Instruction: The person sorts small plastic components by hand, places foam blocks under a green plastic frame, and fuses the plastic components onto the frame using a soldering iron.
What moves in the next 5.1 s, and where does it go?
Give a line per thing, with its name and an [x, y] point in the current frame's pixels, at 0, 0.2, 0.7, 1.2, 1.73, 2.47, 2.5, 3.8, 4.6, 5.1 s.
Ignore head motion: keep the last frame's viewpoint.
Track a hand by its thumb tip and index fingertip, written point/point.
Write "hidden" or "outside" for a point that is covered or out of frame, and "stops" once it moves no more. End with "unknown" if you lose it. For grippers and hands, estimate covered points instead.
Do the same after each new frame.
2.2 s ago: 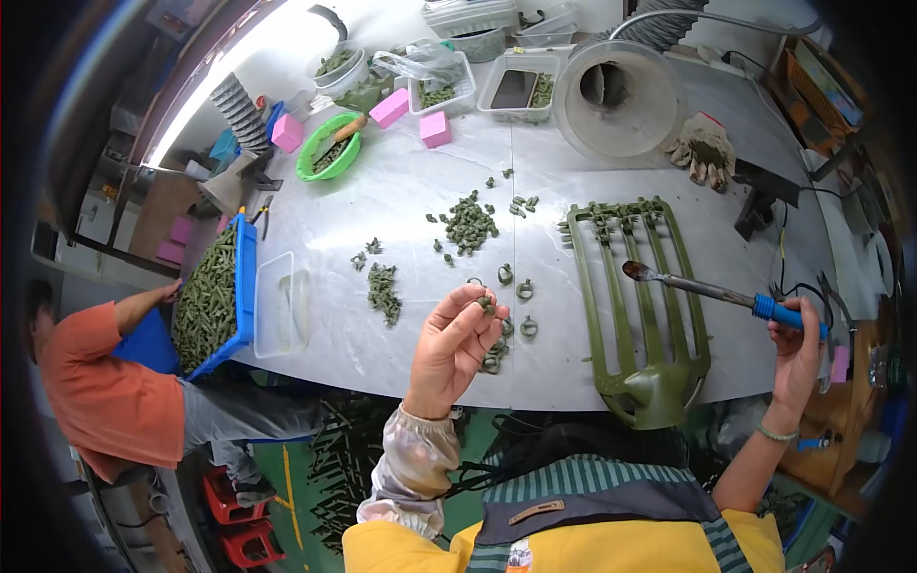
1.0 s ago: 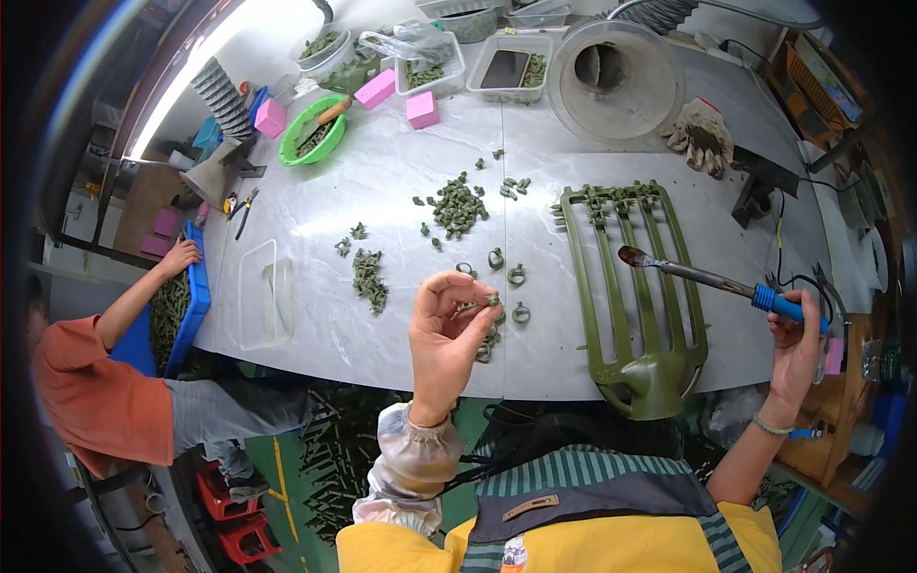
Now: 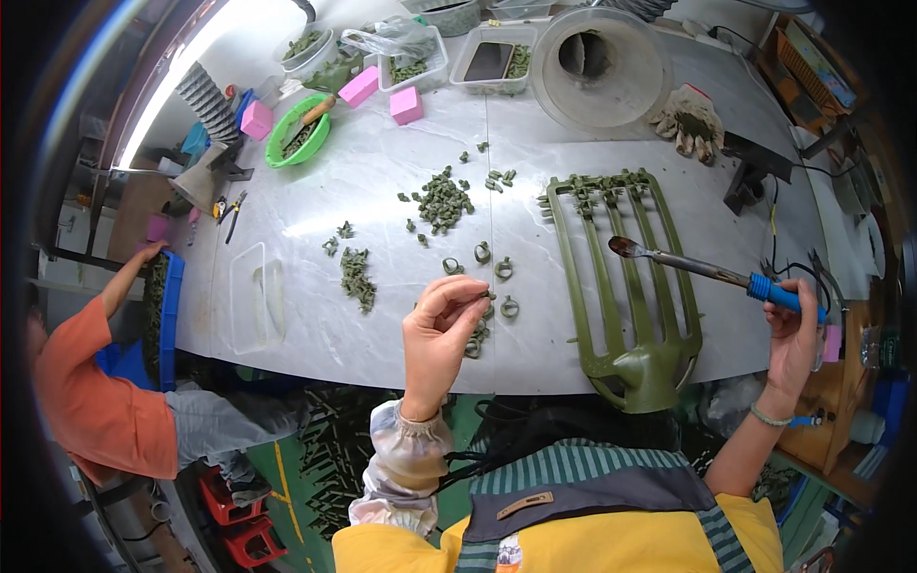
blue-handled soldering iron: [719, 274] [720, 274] [720, 273] [714, 268] [714, 270] [713, 273] [712, 271] [731, 242] [724, 268] [724, 270]
small green plastic component: hidden hidden hidden hidden [350, 284] [376, 280] [376, 281] [635, 201] hidden hidden
left hand: [483, 305]/[479, 283] [486, 303]/[482, 282] [452, 236]/[453, 229] [374, 280]/[358, 276] [365, 282]/[356, 275] [384, 279]/[375, 273] [384, 279]/[375, 276] [632, 201]/[635, 192] [366, 302]/[358, 286] [348, 277]/[362, 271]
right hand: [807, 284]/[788, 282] [807, 284]/[789, 283] [805, 282]/[787, 284] [801, 276]/[782, 276] [803, 279]/[784, 279] [802, 281]/[783, 281] [798, 279]/[779, 280] [784, 250]/[766, 251] [805, 277]/[788, 277] [806, 277]/[789, 279]

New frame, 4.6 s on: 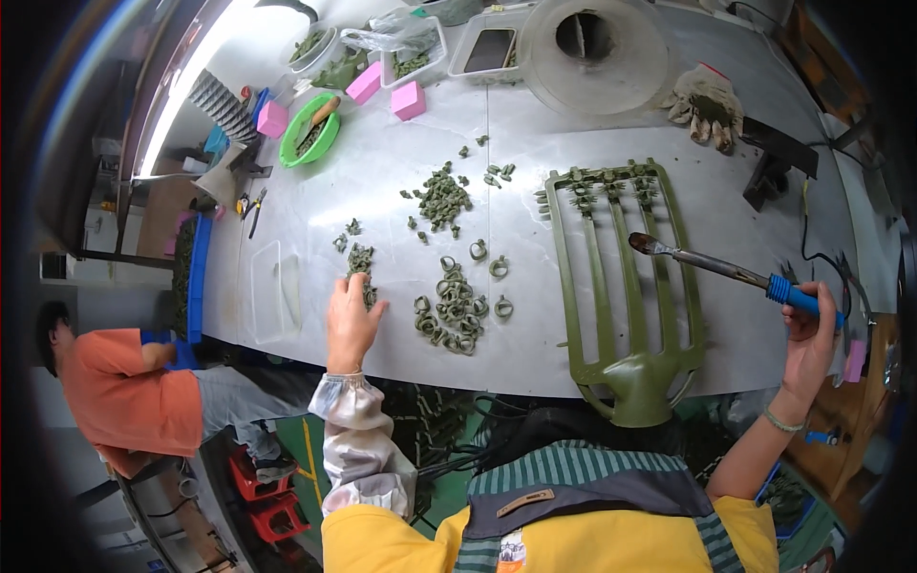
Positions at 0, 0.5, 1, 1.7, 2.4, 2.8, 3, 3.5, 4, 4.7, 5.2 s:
blue-handled soldering iron: [738, 272] [738, 275] [742, 278] [728, 254] [734, 261] [745, 276] [748, 276] [744, 280] [739, 281] [730, 292] [728, 294]
small green plastic ring: hidden hidden hidden hidden hidden hidden hidden [444, 264] [426, 257] [486, 265] [502, 253]
small green plastic component: hidden [373, 278] [402, 247] [609, 204] [605, 205] hidden hidden hidden hidden hidden hidden
left hand: [374, 297]/[366, 282] [356, 273]/[369, 267] [414, 253]/[411, 234] [608, 206]/[613, 192] [604, 205]/[609, 193] [592, 427]/[597, 398] [588, 412]/[593, 390] [445, 266]/[438, 256] [432, 256]/[432, 256] [501, 280]/[506, 255] [514, 264]/[484, 227]
right hand: [827, 289]/[808, 288] [827, 291]/[809, 290] [829, 293]/[810, 292] [797, 263]/[776, 263] [814, 271]/[792, 269] [830, 297]/[811, 295] [834, 300]/[815, 297] [837, 305]/[817, 301] [833, 304]/[816, 298] [825, 311]/[803, 311] [824, 314]/[802, 312]

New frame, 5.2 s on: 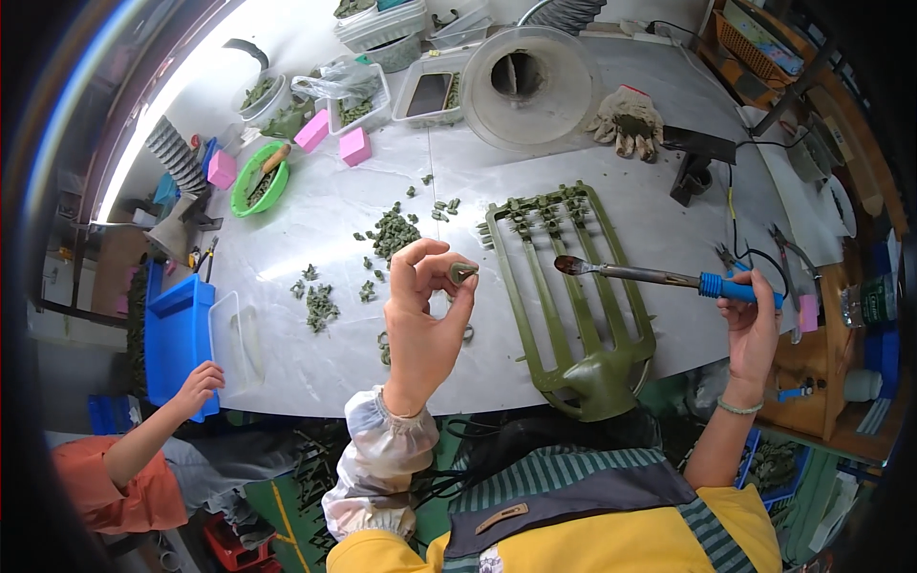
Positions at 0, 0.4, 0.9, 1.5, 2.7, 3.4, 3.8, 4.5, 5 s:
left hand: [473, 282]/[444, 250] [467, 283]/[453, 259] [457, 284]/[455, 264] [387, 303]/[381, 291] [374, 292]/[359, 287] [365, 295]/[358, 287] [362, 298]/[357, 290] [369, 310]/[366, 302] [361, 309]/[360, 306]

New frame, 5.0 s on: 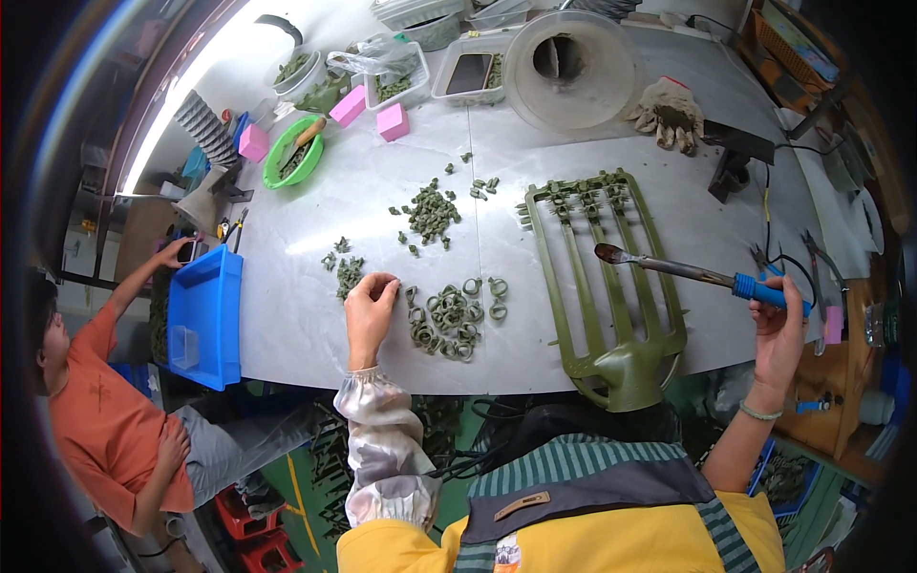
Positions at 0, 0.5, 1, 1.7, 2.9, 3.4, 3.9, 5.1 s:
blue-handled soldering iron: [705, 276] [703, 276] [706, 276] [709, 278] [791, 180] [764, 157] stops
green slotted plastic frame: [606, 288] [606, 288] [606, 288] [606, 288] [606, 288] [606, 288] [604, 285] [624, 304]
short pink foam block: [391, 122] [391, 122] [391, 122] [391, 122] [383, 119] [483, 175] [551, 147] [594, 147]
left hand: [393, 284]/[392, 281] [388, 285]/[391, 279] [390, 282]/[390, 278] [382, 285]/[373, 274] [385, 124]/[366, 122] [485, 206]/[471, 160] [551, 167]/[541, 132] [351, 131]/[342, 106]
right hand: [792, 280]/[772, 282] [791, 280]/[772, 284] [791, 281]/[771, 285] [793, 283]/[774, 287] [838, 203]/[828, 202] [809, 187]/[796, 191] [664, 303]/[674, 286] [684, 325]/[692, 299]

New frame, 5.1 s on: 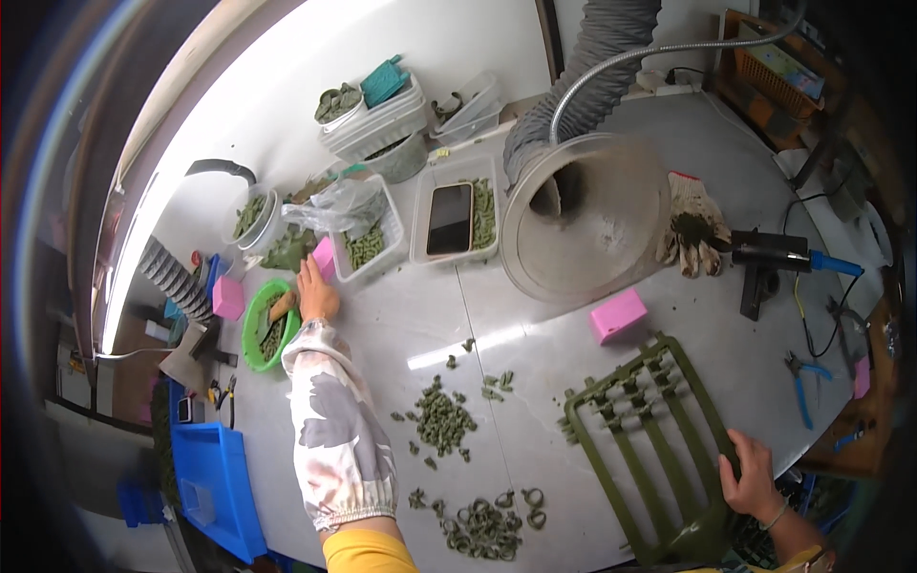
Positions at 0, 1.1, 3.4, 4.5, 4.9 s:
blue-handled soldering iron: [800, 258] [800, 258] [800, 258] [778, 239] [785, 226]
green slotted plastic frame: [663, 458] [663, 473] [641, 512] [638, 421] [658, 435]
long pink foam block: [324, 258] [336, 320] [577, 321] stops
left hand: [325, 285]/[310, 255] [345, 324]/[319, 319] outside [720, 494]/[707, 469] [609, 492]/[609, 479]
right hand: [725, 462]/[731, 434] [709, 416]/[717, 385] [687, 498]/[663, 494] [844, 237]/[827, 234] [838, 228]/[825, 223]

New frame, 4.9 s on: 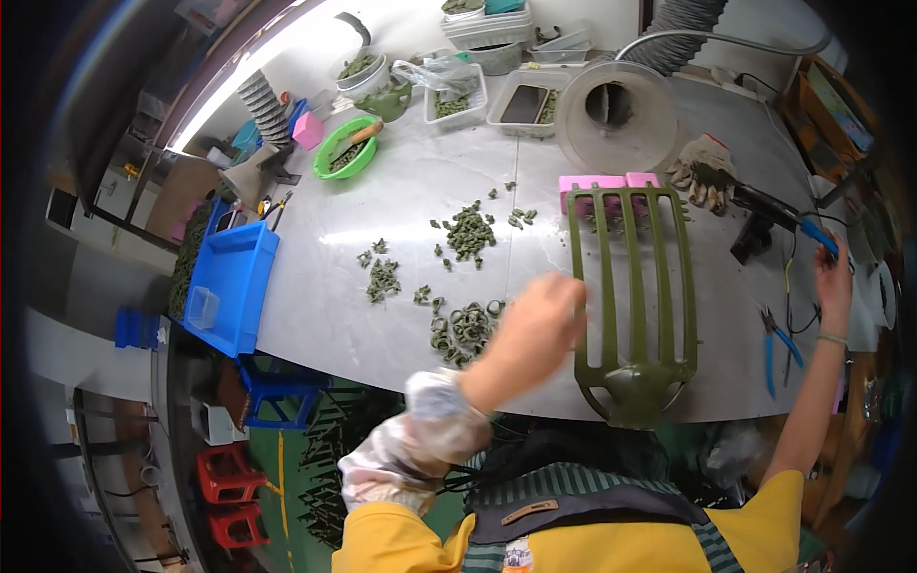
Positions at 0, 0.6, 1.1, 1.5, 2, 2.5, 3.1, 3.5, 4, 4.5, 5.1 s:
blue-handled soldering iron: [789, 216] [793, 220] [764, 251] [710, 254] [685, 239] [703, 259] [694, 265] [707, 272] [706, 274] [714, 274] [737, 253]
small green plastic component: [380, 246] [371, 237] [575, 190] [608, 185] [611, 188] hidden hidden hidden hidden hidden hidden
small green plastic component: [365, 259] [365, 259] [365, 259] [365, 259] [365, 259] [365, 259] [354, 264] [362, 238] [398, 218] [400, 220] [651, 193]
left hand: [579, 317]/[581, 299] [368, 244]/[372, 238] [557, 201]/[559, 191] [587, 192]/[588, 185] [589, 192]/[590, 185] [554, 179]/[557, 164] [354, 275]/[359, 262] [364, 244]/[361, 243] [401, 216]/[400, 220] [405, 233]/[403, 226] [640, 191]/[644, 181]
right hand: [837, 239]/[828, 232] [843, 268]/[829, 254] [829, 295]/[817, 286] [779, 275]/[757, 273] [752, 255]/[731, 253] [782, 277]/[764, 275] [779, 278]/[760, 278] [786, 287]/[765, 285] [791, 293]/[771, 290] [795, 294]/[774, 291] [800, 279]/[784, 274]

